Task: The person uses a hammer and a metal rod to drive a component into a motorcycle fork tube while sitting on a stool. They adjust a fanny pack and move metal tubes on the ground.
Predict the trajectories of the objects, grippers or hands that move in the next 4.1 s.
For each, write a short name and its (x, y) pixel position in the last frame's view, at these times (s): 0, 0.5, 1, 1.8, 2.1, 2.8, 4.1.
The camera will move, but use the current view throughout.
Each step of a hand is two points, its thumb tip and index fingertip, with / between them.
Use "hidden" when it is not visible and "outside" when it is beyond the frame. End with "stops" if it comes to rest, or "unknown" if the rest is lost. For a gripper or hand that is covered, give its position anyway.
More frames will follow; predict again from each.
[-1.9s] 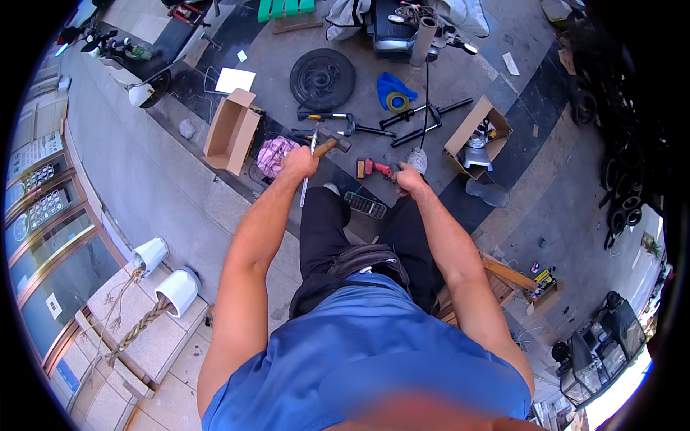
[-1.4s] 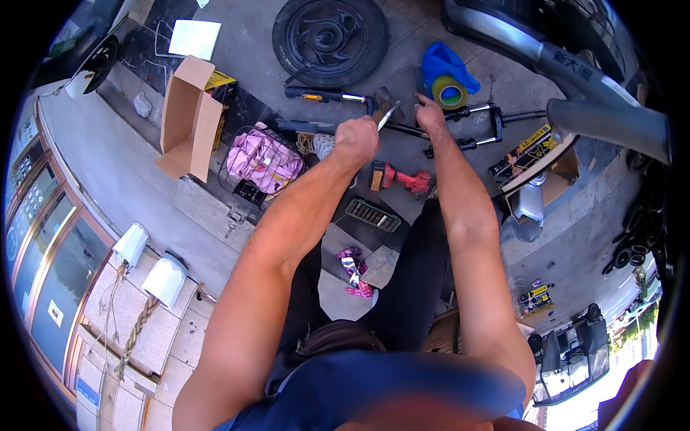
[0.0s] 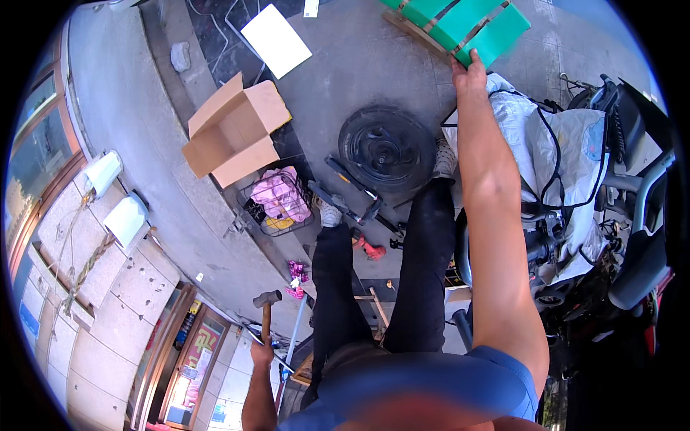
wooden-handled hammer: (266, 317) (255, 311) (215, 274) (345, 296) (331, 294) (313, 274) (383, 271)
metal rod: (267, 349) (256, 333) (210, 294) (306, 302) (291, 302) (271, 291) (361, 318)
wooden folding stool with green straps: (458, 22) (237, 324) (313, 373) (319, 309) (295, 295) (320, 288) hidden
left hand: (270, 337)/(264, 339) (255, 328)/(248, 324) (214, 293)/(208, 286) (325, 309)/(321, 295) (313, 308)/(311, 296) (297, 295)/(289, 283) (377, 303)/(379, 296)
right hand: (471, 48)/(472, 53) (427, 183)/(493, 165) (359, 344)/(375, 325) (318, 305)/(325, 292) (302, 289)/(305, 278) (336, 277)/(337, 269) (389, 264)/(389, 263)

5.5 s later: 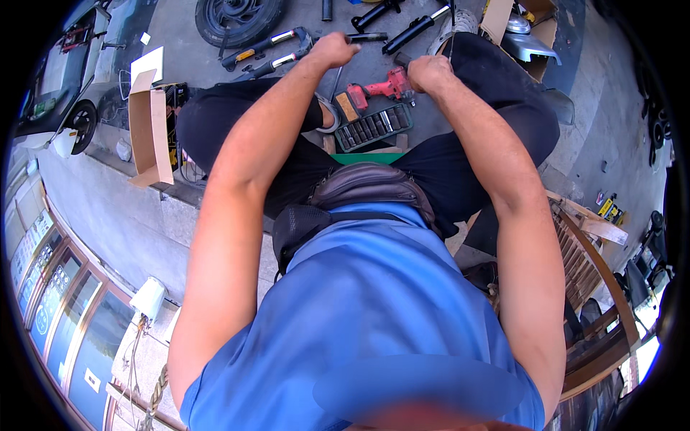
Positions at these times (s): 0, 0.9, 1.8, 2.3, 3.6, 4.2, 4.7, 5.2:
wooden-handled hammer: (411, 67) (428, 73) stops
metal rod: (339, 75) (355, 79) stops
left hand: (358, 47)/(345, 40) (370, 263)/(377, 237) (335, 257)/(341, 240) (375, 246)/(375, 231) (364, 209)/(362, 200) (365, 246)/(383, 198) (366, 230)/(365, 222) (361, 243)/(359, 239)
right hand: (422, 78)/(422, 75) (415, 274)/(410, 251) (356, 253)/(359, 245) (443, 249)/(439, 250) (383, 244)/(387, 215) (390, 247)/(387, 219) (382, 232)/(376, 210) (384, 250)/(380, 225)

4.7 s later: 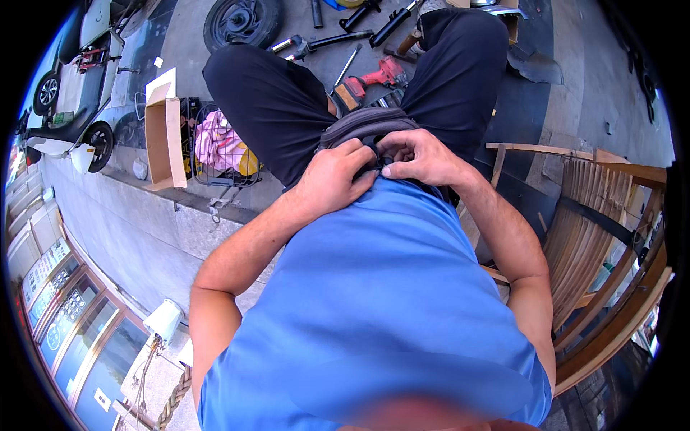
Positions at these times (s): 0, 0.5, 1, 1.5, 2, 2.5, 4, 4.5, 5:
left hand: (370, 175)/(367, 165) (366, 188)/(363, 181) (353, 185)/(363, 174) (360, 191)/(376, 175) (368, 190)/(374, 177) (368, 194)/(380, 185) (353, 185)/(364, 175) (363, 189)/(370, 166) (360, 205)/(366, 188)
right hand: (387, 173)/(378, 158) (391, 189)/(383, 166) (393, 199)/(388, 169) (393, 198)/(386, 165) (392, 197)/(393, 173) (402, 187)/(404, 175) (381, 181)/(398, 176) (384, 163)/(391, 168) (404, 200)/(404, 176)

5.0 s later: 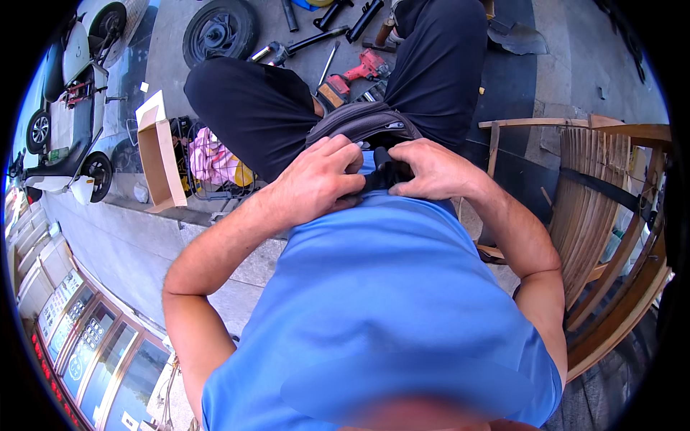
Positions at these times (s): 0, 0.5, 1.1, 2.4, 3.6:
left hand: (351, 202)/(354, 184) (353, 185)/(350, 180) (358, 188)/(354, 181) (385, 192)/(382, 163) (382, 171)/(373, 143)
right hand: (395, 192)/(393, 167) (382, 185)/(386, 163) (402, 188)/(394, 160) (400, 192)/(396, 167) (403, 177)/(394, 139)

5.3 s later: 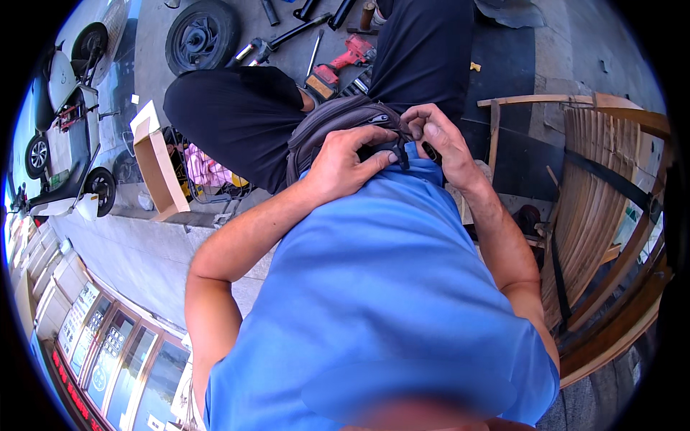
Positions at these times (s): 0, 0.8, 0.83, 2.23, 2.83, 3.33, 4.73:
wooden-handled hammer: (367, 17) (367, 17) (367, 17) (367, 17) (367, 17) (367, 17) outside
metal rod: (314, 54) (314, 54) (314, 54) (314, 54) (314, 54) (314, 54) (156, 20)
left hand: (392, 160)/(393, 130) (397, 170)/(409, 145) (397, 170)/(409, 146) (311, 225)/(315, 218) (163, 5)/(166, 2) (276, 26)/(270, 31) (146, 32)/(142, 24)
right hand: (419, 129)/(403, 118) (418, 107)/(397, 112) (420, 107)/(397, 111) outside (329, 31)/(335, 30) (396, 33)/(384, 41) outside

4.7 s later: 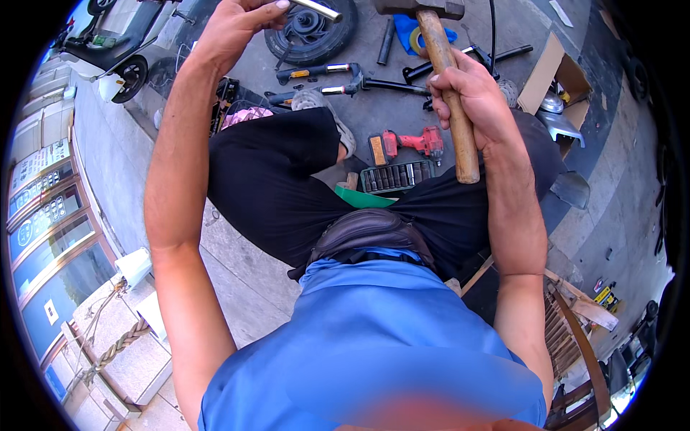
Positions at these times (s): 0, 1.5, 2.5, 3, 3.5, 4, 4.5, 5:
wooden-handled hammer: (445, 70) (446, 61) (477, 53) (414, 100) (359, 88) (359, 86) (350, 100) (393, 101)
metal rod: (307, 4) (355, 55) (382, 86) (375, 74) (360, 74) (363, 70) (353, 70) (343, 69)
left hand: (287, 6)/outside (369, 55)/(358, 61) (392, 81)/(387, 88) (387, 76)/(382, 80) (370, 74)/(369, 79) (361, 74)/(361, 84) (341, 77)/(345, 79) (352, 63)/(350, 70)
right hand: (434, 76)/(427, 60) (429, 57)/(427, 53) (444, 59)/(446, 39) (400, 106)/(412, 93) (353, 95)/(366, 79) (354, 99)/(363, 74) (345, 95)/(345, 102) (390, 85)/(388, 92)

